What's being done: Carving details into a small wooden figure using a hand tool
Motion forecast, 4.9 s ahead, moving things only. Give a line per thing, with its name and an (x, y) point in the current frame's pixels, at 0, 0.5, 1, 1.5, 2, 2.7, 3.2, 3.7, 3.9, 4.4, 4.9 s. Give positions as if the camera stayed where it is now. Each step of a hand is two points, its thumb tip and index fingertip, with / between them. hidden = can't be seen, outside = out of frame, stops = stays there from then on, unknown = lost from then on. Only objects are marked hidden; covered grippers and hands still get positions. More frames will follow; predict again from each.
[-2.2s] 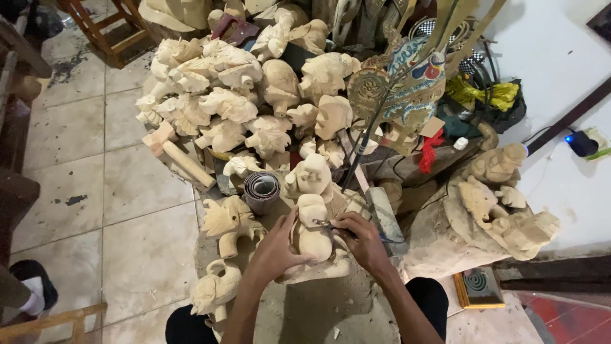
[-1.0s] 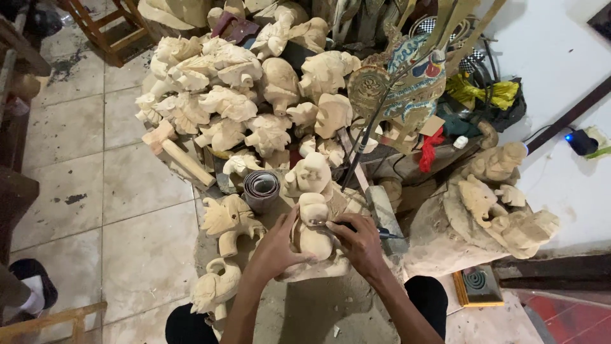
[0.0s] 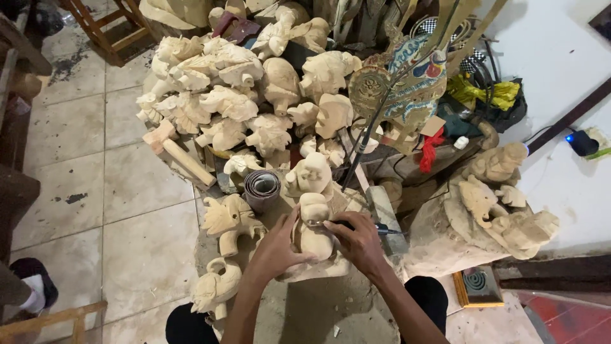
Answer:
right hand: (330, 228)/(324, 227) (335, 226)/(332, 223) (334, 227)/(334, 223) (332, 232)/(332, 222) (330, 235)/(330, 225) (338, 226)/(333, 222) (336, 227)/(333, 224) (335, 228)/(332, 226) (335, 227)/(332, 224) (337, 228)/(335, 220) (338, 227)/(339, 223)

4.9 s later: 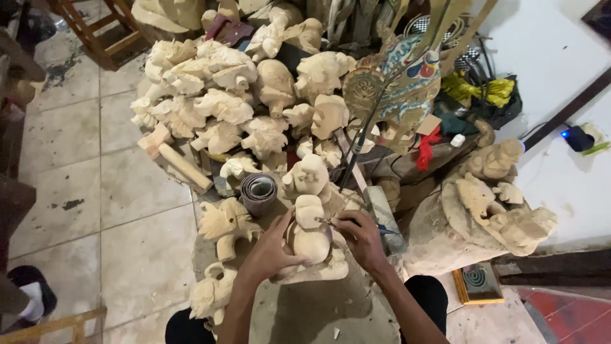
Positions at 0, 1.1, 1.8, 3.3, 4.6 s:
right hand: (335, 228)/(337, 225) (325, 223)/(327, 214) (321, 224)/(321, 214) (329, 230)/(327, 223) (330, 233)/(330, 226)

